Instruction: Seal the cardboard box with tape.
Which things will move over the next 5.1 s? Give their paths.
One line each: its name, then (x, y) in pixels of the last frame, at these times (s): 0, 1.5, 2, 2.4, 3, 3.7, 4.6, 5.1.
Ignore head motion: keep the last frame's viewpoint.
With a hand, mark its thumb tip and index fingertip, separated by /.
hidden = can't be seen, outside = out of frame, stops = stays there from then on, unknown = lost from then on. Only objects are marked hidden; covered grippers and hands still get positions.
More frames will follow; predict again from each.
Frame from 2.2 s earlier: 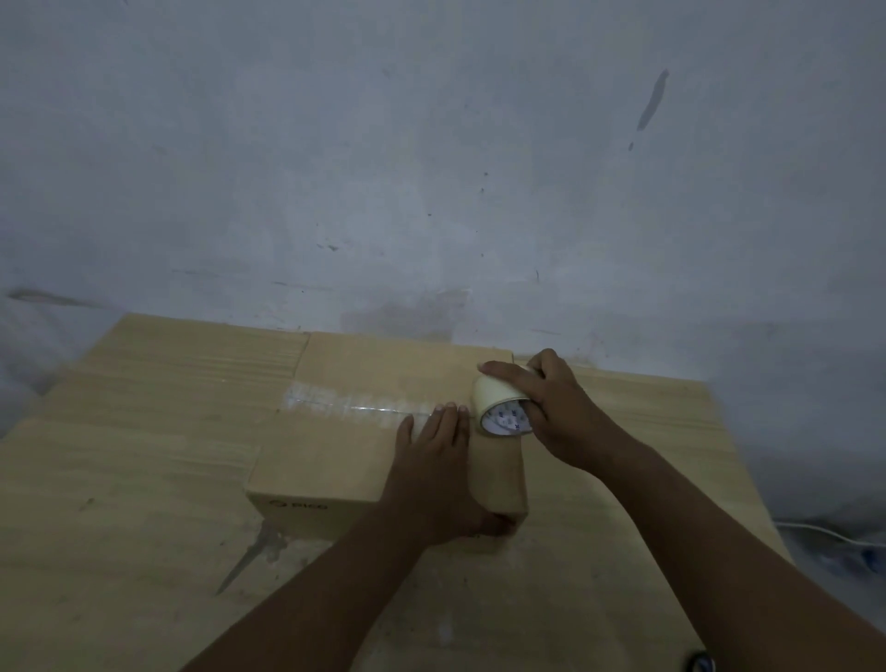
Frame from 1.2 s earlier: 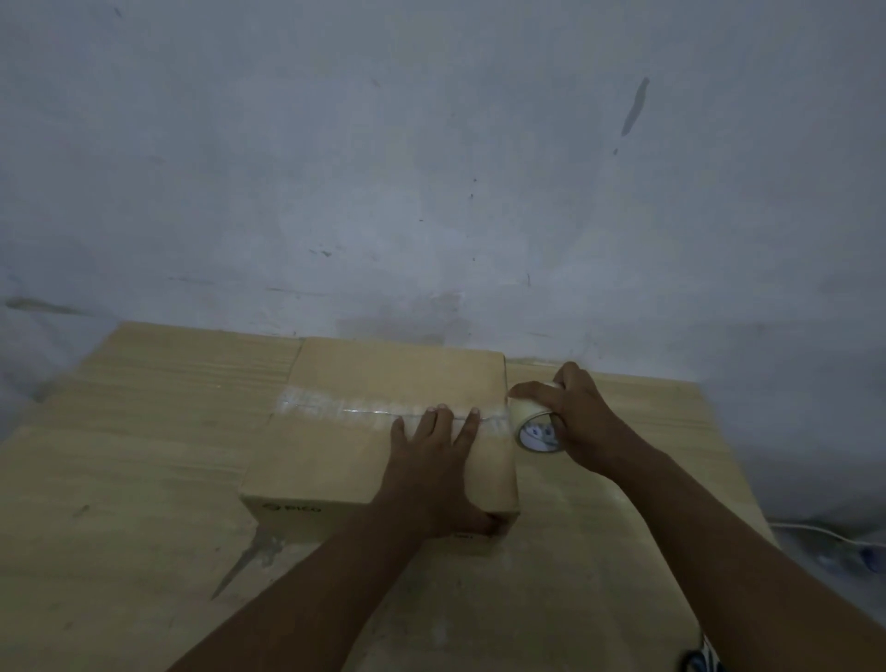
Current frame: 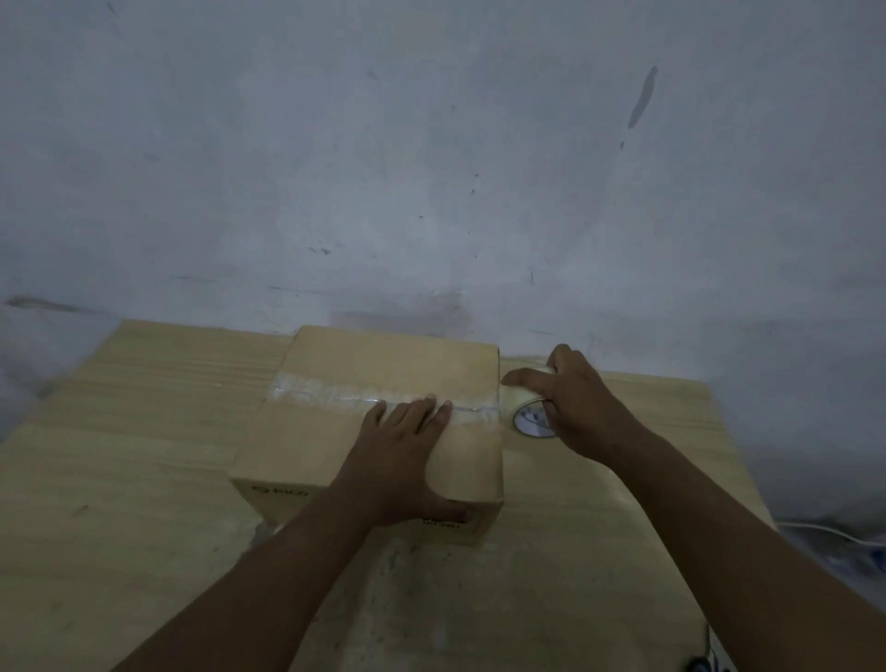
cardboard box: (377, 427) (372, 425) (352, 402) (350, 402) (351, 402) (352, 405) stops
roll of clear tape: (532, 406) (532, 435) (497, 450) (496, 439) (507, 454) (501, 461) (483, 473) (481, 470)
left hand: (473, 508)/(448, 396) (521, 504)/(473, 396) (448, 494)/(442, 396) (461, 448)/(441, 374) (461, 447)/(426, 371) (456, 446)/(447, 393) (465, 417)/(436, 369) (466, 420)/(454, 367)
right hand: (552, 399)/(510, 373) (536, 434)/(520, 395) (499, 428)/(478, 389) (502, 418)/(473, 394) (509, 430)/(481, 414) (485, 449)/(480, 427) (486, 471)/(472, 426) (488, 472)/(470, 420)

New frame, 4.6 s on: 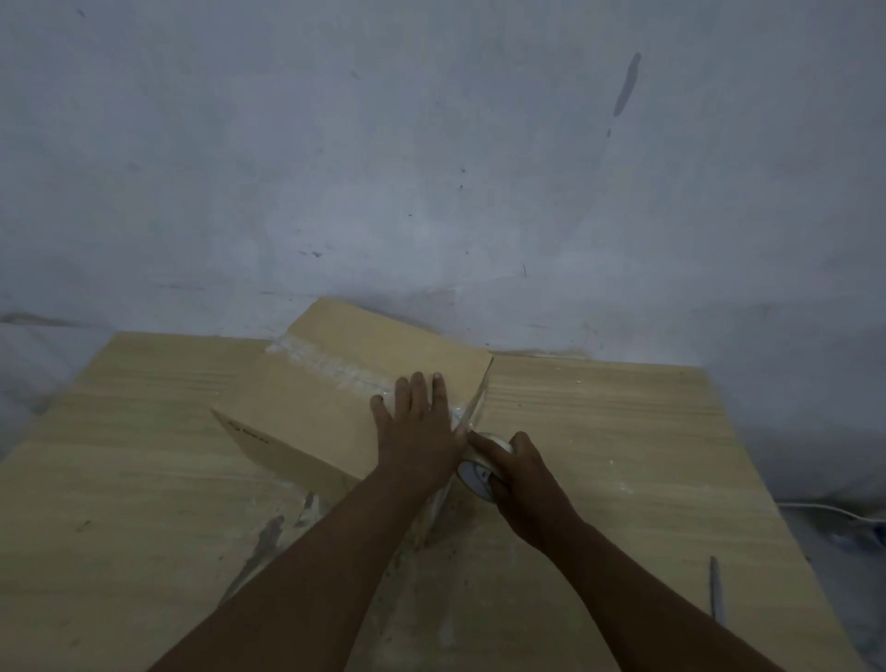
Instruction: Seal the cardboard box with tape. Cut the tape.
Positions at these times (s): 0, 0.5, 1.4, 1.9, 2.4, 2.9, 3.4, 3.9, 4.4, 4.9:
black-handled scissors: (717, 596) (717, 596) (717, 596) (717, 596) (717, 596) (717, 596) (741, 624) (653, 619) (491, 587) (466, 561)
left hand: (463, 414)/(432, 367) (464, 417)/(450, 364) (463, 421)/(448, 356) (462, 412)/(448, 356) (463, 404)/(452, 353) (458, 420)/(458, 366) (455, 437)/(465, 388) (464, 439)/(472, 380) (484, 402)/(484, 384) (494, 480)/(505, 441)
right hand: (487, 466)/(470, 422) (488, 468)/(468, 416) (491, 472)/(508, 410) (497, 477)/(492, 425) (482, 471)/(494, 407) (524, 474)/(542, 429) (720, 640)/(714, 636) (638, 616)/(653, 634) (479, 575)/(467, 573) (449, 549)/(431, 541)

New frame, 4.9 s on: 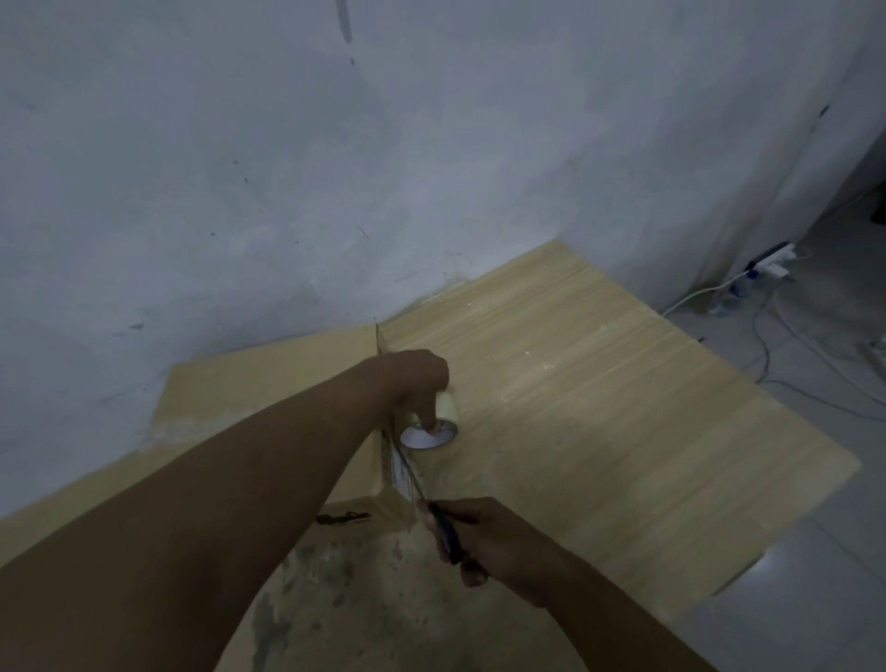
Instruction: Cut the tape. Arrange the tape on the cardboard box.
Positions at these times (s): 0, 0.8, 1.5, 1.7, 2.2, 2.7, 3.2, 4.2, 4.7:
roll of clear tape: (431, 421) (441, 420) (444, 411) (445, 411) (446, 415) (471, 398) (463, 370) (534, 353) (518, 361)
black-handled scissors: (431, 507) (435, 492) (422, 480) (416, 469) (420, 457) (414, 460) (514, 451) (615, 384) (615, 384)
left hand: (439, 426)/(432, 389) (449, 422)/(443, 386) (448, 413)/(440, 382) (448, 411)/(442, 382) (449, 416)/(443, 384) (470, 401)/(456, 382) (469, 372)/(447, 353) (547, 347)/(538, 327) (514, 355)/(499, 318)
right hand: (425, 508)/(409, 513) (428, 491)/(434, 534) (409, 476)/(420, 524) (405, 463)/(417, 508) (408, 452)/(408, 486) (406, 459)/(395, 485) (517, 457)/(515, 438) (553, 341)/(536, 312) (528, 343)/(508, 317)

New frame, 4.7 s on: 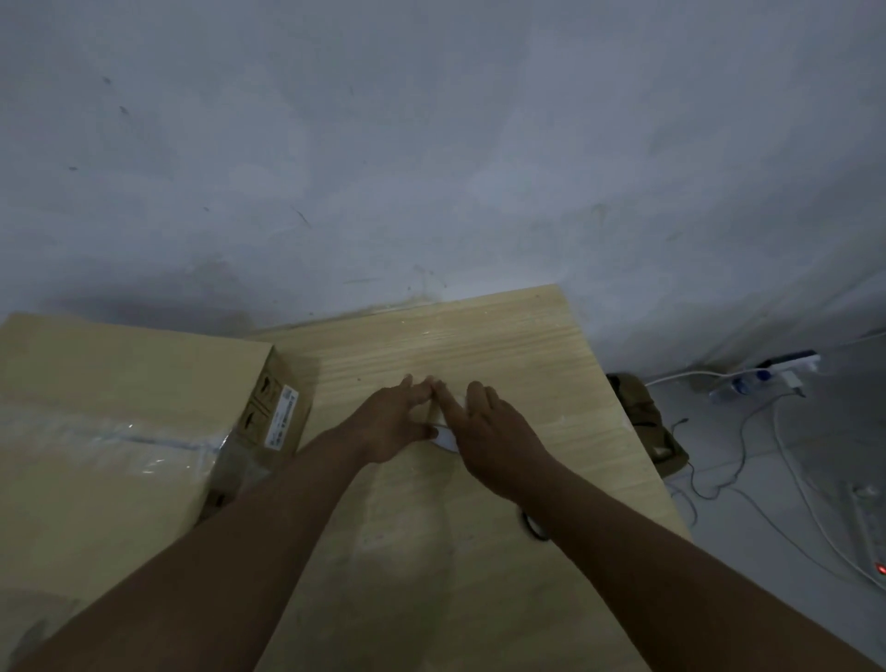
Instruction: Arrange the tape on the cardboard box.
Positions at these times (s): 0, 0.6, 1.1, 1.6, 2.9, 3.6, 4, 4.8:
cardboard box: (131, 446) (131, 446) (131, 446) (131, 446) (89, 453) (93, 453) (120, 451) (141, 458)
roll of clear tape: (444, 431) (455, 437) (464, 442) (482, 444) stops
left hand: (435, 429)/(439, 374) (411, 479)/(395, 411) (396, 474)/(389, 429) (293, 456)/(308, 434) (165, 460)/(140, 399) (138, 470)/(132, 418) (39, 479)/(22, 434) outside
right hand: (454, 425)/(446, 381) (454, 419)/(455, 408) (444, 440)/(450, 385) (346, 446)/(344, 421) (220, 479)/(189, 469) (200, 465)/(174, 472) (113, 505)/(189, 458) outside

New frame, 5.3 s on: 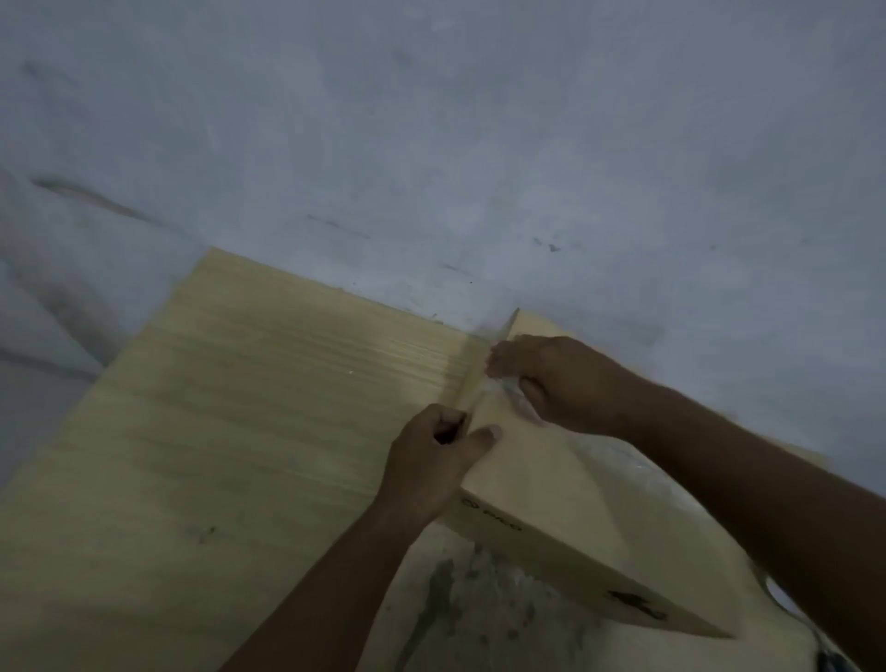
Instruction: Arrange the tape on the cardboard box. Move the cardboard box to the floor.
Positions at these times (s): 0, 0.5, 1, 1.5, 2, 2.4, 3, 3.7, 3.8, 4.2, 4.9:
cardboard box: (581, 478) (550, 477) (565, 473) (620, 489) (639, 510) (646, 514) (722, 560) outside hidden hidden hidden
left hand: (501, 429)/(480, 425) (497, 423)/(488, 430) (493, 420)/(481, 401) (505, 422)/(514, 383) (519, 422)/(501, 385) (500, 454)/(499, 414) (556, 470)/(550, 428) outside/(875, 243) outside unknown
right hand: (519, 373)/(489, 369) (453, 403)/(471, 403) (470, 389)/(486, 409) (628, 477)/(604, 434) (730, 563)/(747, 524) (745, 585)/(707, 548) (811, 594)/(786, 571) outside outside unknown

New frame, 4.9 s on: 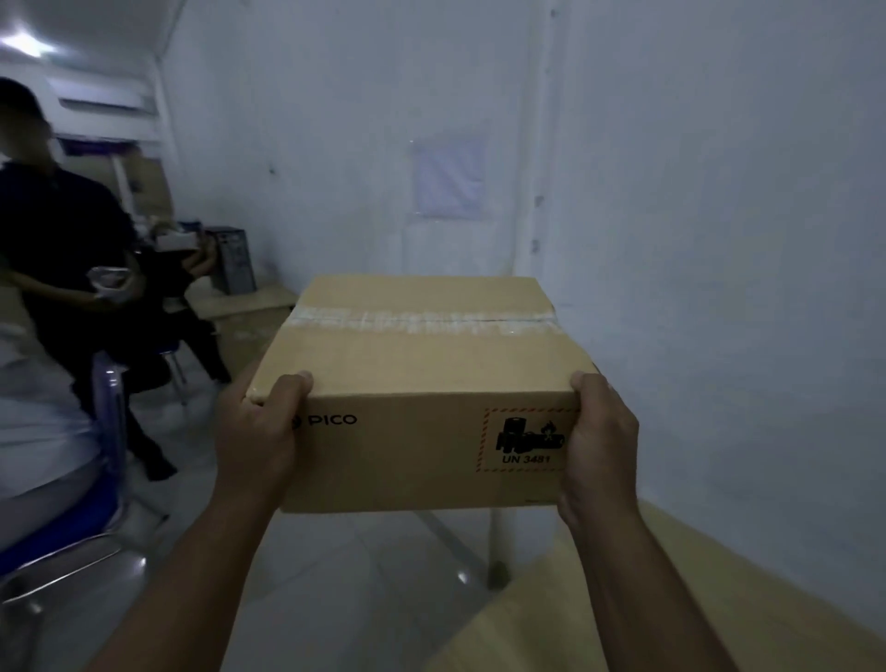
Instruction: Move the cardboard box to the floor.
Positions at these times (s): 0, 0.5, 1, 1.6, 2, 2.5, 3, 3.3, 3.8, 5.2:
cardboard box: (426, 389) (233, 351) (245, 296) (260, 262) (279, 254) (324, 263) (352, 318) (372, 380) (395, 482) (407, 528)
left hand: (307, 372)/(310, 355) (115, 344)/(122, 347) (172, 292)/(173, 295) (208, 254)/(220, 254) (248, 242)/(259, 244) (296, 254)/(311, 249) (327, 316)/(336, 305) (343, 373)/(356, 363) (368, 471)/(378, 461) (384, 510)/(390, 503)
right hand: (575, 376)/(581, 410) (363, 328)/(355, 345) (332, 281)/(322, 289) (322, 258)/(309, 262) (319, 253)/(310, 249) (352, 266)/(361, 252) (363, 335)/(382, 327) (383, 400)/(403, 398) (404, 509)/(416, 502) (412, 565)/(429, 561)

